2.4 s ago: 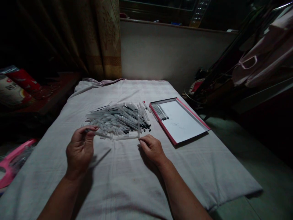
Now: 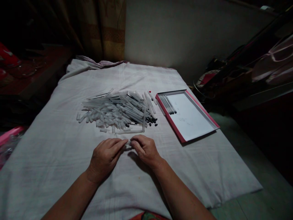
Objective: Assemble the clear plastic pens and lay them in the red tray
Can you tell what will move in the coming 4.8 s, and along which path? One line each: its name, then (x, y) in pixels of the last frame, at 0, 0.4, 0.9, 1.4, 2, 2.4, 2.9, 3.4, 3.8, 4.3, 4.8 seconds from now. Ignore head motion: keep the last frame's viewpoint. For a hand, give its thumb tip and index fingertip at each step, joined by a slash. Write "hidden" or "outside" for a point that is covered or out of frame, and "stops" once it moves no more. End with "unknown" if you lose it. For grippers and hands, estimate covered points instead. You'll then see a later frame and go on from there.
clear plastic pen: (126, 142) (127, 143) (127, 142) (127, 142) (127, 143) (127, 143) (109, 136) (115, 134) (121, 139) (125, 140) (128, 143)
clear pen cap: hidden hidden hidden hidden hidden hidden hidden (126, 126) (136, 129) (141, 132) (137, 135)
left hand: (124, 148)/(127, 141) (124, 148)/(127, 141) (123, 148)/(127, 141) (123, 148)/(126, 141) (123, 148)/(126, 141) (123, 148)/(127, 142) (108, 135)/(113, 135) (116, 139)/(118, 137) (121, 144)/(124, 139) (123, 146)/(126, 141) (124, 147)/(129, 142)
right hand: (132, 142)/(130, 144) (132, 144)/(130, 142) (132, 144)/(130, 145) (133, 144)/(129, 141) (132, 144)/(129, 144) (131, 143)/(132, 150) (126, 145)/(125, 150) (127, 131)/(127, 129) (135, 128)/(135, 126) (141, 131)/(142, 129) (136, 134)/(139, 134)

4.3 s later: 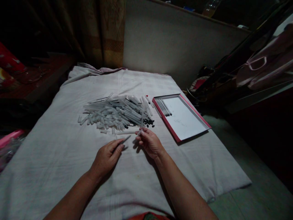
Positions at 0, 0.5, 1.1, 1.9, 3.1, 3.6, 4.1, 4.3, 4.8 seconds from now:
clear plastic pen: (125, 141) (128, 142) (128, 143) (130, 140) (169, 107) (166, 106) stops
clear pen cap: (139, 133) (136, 135) (134, 140) (132, 138) hidden hidden hidden hidden hidden
right hand: (139, 131)/(140, 130) (135, 134)/(137, 134) (134, 141)/(135, 141) (131, 139)/(133, 140) (170, 102)/(170, 101) (166, 105)/(164, 104) (164, 104)/(162, 102) (164, 103)/(162, 102) (159, 106)/(156, 105)

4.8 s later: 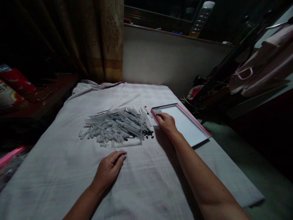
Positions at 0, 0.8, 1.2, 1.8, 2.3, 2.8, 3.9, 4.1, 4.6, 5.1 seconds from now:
clear plastic pen barrel: (141, 134) (141, 137) (126, 150) (117, 148) (122, 148) (125, 148) (124, 152) (125, 152) (121, 148) (125, 149)
thin black ink refill: hidden hidden hidden (134, 138) (139, 139) (148, 138) (143, 142) (133, 147) hidden hidden
small black pen end plug: hidden hidden hidden (134, 138) (134, 138) (134, 138) (134, 138) (134, 138) (135, 137) (140, 140)
left hand: (124, 156)/(126, 154) (124, 157)/(126, 155) (123, 160)/(126, 151) (117, 154)/(119, 149) (117, 154)/(121, 146) (118, 154)/(122, 146) (120, 157)/(124, 148) (121, 157)/(125, 149) (117, 154)/(119, 150) (120, 155)/(122, 150)
right hand: (158, 117)/(155, 115) (142, 137)/(143, 137) (136, 150)/(134, 151) (139, 141)/(138, 141) (150, 138)/(149, 139) (163, 132)/(162, 133) (155, 134)/(154, 135) (142, 143)/(139, 143) (135, 138)/(134, 137) (139, 141)/(137, 140)

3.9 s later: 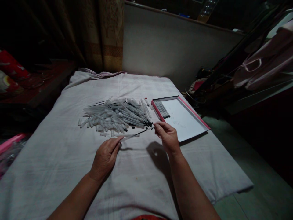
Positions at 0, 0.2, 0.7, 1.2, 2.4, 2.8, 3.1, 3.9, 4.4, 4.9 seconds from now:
clear plastic pen barrel: (124, 139) (125, 139) (121, 136) (124, 137) (131, 140) stops
thin black ink refill: (142, 131) (132, 136) hidden hidden hidden hidden hidden hidden hidden hidden
small black pen end plug: (133, 128) (133, 128) (134, 127) (139, 130) (139, 139) stops
right hand: (155, 124)/(154, 125) (141, 132)/(138, 133) (135, 129)/(133, 128) (138, 131)/(136, 130) (140, 138)/(138, 141) (140, 140)/(139, 141) stops

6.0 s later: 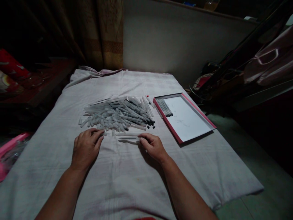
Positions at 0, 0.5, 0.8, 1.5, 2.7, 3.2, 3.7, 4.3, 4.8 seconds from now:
clear plastic pen barrel: (130, 140) (130, 137) (128, 138) (125, 144) (126, 135) (172, 105) (169, 107) stops
clear pen cap: (104, 133) (112, 139) (114, 138) (115, 144) (115, 134) hidden hidden hidden hidden
left hand: (101, 136)/(102, 133) (110, 140)/(111, 138) (113, 142)/(115, 136) (117, 143)/(116, 144) (116, 138)/(115, 136) (108, 136)/(110, 134) stops
right hand: (140, 139)/(137, 139) (141, 138)/(138, 137) (139, 139)/(137, 138) (137, 146)/(132, 145) (140, 138)/(136, 138) (176, 107)/(175, 108) (171, 107)/(169, 108) (173, 111)/(171, 109) (174, 111)/(169, 108)

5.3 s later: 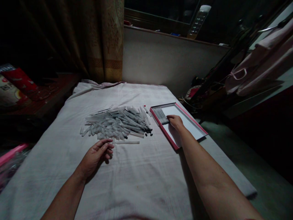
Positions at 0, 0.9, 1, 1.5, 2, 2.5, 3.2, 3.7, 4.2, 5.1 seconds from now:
thin black ink refill: hidden hidden hidden hidden hidden hidden hidden (134, 130) (141, 131) (133, 141)
left hand: (111, 145)/(111, 142) (111, 145)/(112, 142) (111, 145)/(112, 142) (114, 150)/(115, 143) (116, 151)/(117, 143) (117, 151)/(118, 146) (117, 151)/(118, 147) (118, 151)/(119, 147) stops
right hand: (170, 119)/(165, 117) (138, 130)/(138, 130) (139, 129)/(138, 130) (132, 141)/(129, 143) (143, 135)/(139, 134) (150, 126)/(149, 123) (143, 132)/(142, 130) (140, 132)/(139, 132) (155, 126)/(153, 127) (145, 133)/(143, 134)

